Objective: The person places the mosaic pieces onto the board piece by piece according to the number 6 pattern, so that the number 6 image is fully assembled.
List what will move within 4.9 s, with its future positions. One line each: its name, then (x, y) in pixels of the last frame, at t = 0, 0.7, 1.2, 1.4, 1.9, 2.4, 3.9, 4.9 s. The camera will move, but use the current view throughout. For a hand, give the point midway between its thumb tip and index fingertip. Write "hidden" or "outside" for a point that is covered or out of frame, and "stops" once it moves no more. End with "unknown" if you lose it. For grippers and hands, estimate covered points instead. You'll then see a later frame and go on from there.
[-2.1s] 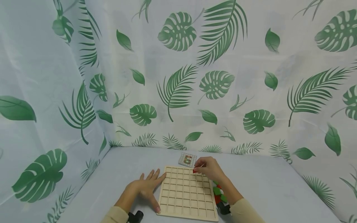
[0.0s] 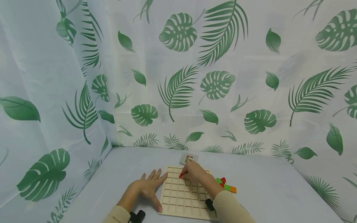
orange square mosaic piece: (233, 190) (233, 190) (233, 190) (233, 190) (233, 190) (233, 190) (229, 175) (201, 168)
right hand: (187, 177) (192, 170) (211, 166) (216, 168) (227, 174) (236, 183) (234, 175) (204, 166)

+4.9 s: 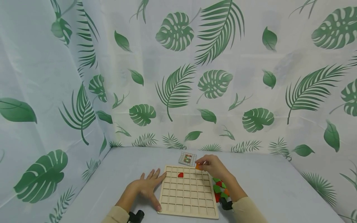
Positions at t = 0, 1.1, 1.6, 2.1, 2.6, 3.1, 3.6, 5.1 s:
orange square mosaic piece: (199, 167) (187, 174) stops
red quarter-circle mosaic piece: (222, 179) (222, 179) (222, 179) (222, 179) (222, 179) (221, 179) (222, 177) (198, 172)
right hand: (203, 165) (192, 172) (192, 175) (198, 167) (216, 167) (226, 177) (227, 177) (203, 169)

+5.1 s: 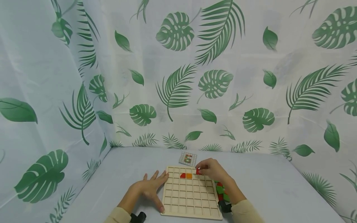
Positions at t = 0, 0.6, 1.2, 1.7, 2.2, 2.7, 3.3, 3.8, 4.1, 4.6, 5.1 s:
green square mosaic piece: (217, 180) (217, 180) (217, 180) (217, 180) (217, 180) (216, 179) (215, 177) (207, 168) (198, 167) (188, 173) (183, 180)
right hand: (204, 169) (200, 173) (200, 177) (208, 168) (219, 175) (221, 179) (220, 178) (212, 168) (202, 168) (192, 171) (189, 177)

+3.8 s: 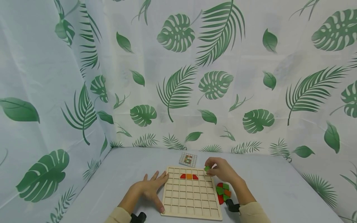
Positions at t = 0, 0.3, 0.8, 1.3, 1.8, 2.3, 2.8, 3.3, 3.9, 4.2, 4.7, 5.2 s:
green square mosaic piece: (207, 168) (198, 168) (188, 173) (183, 181) stops
right hand: (212, 169) (203, 168) (193, 171) (189, 178) (188, 181) (189, 180) (204, 169) (218, 175) (229, 184) (232, 190) (234, 192) (235, 194)

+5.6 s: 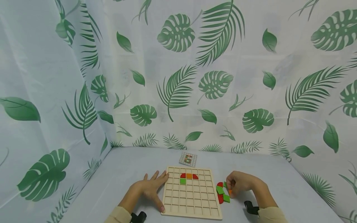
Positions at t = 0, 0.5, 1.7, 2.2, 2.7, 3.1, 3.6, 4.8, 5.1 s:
orange square mosaic piece: (230, 192) (223, 179) (192, 168) (187, 176) (183, 182) (183, 186) stops
right hand: (237, 193) (227, 178) (197, 166) (191, 174) (188, 180) (189, 184) (189, 186) (194, 179) (202, 173)

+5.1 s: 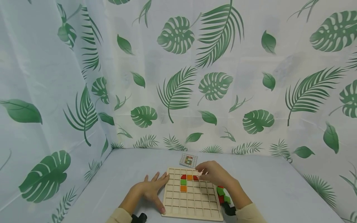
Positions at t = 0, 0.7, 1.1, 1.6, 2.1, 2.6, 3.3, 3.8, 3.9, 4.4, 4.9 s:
green square mosaic piece: (220, 191) (220, 191) (220, 191) (220, 192) (220, 192) (217, 182) (202, 176) (194, 180) (193, 181) (192, 185) (191, 187)
right hand: (202, 174) (219, 178) (224, 184) (226, 191) (226, 191) (221, 181) (206, 175) (199, 178) (199, 179) (198, 184) (197, 186)

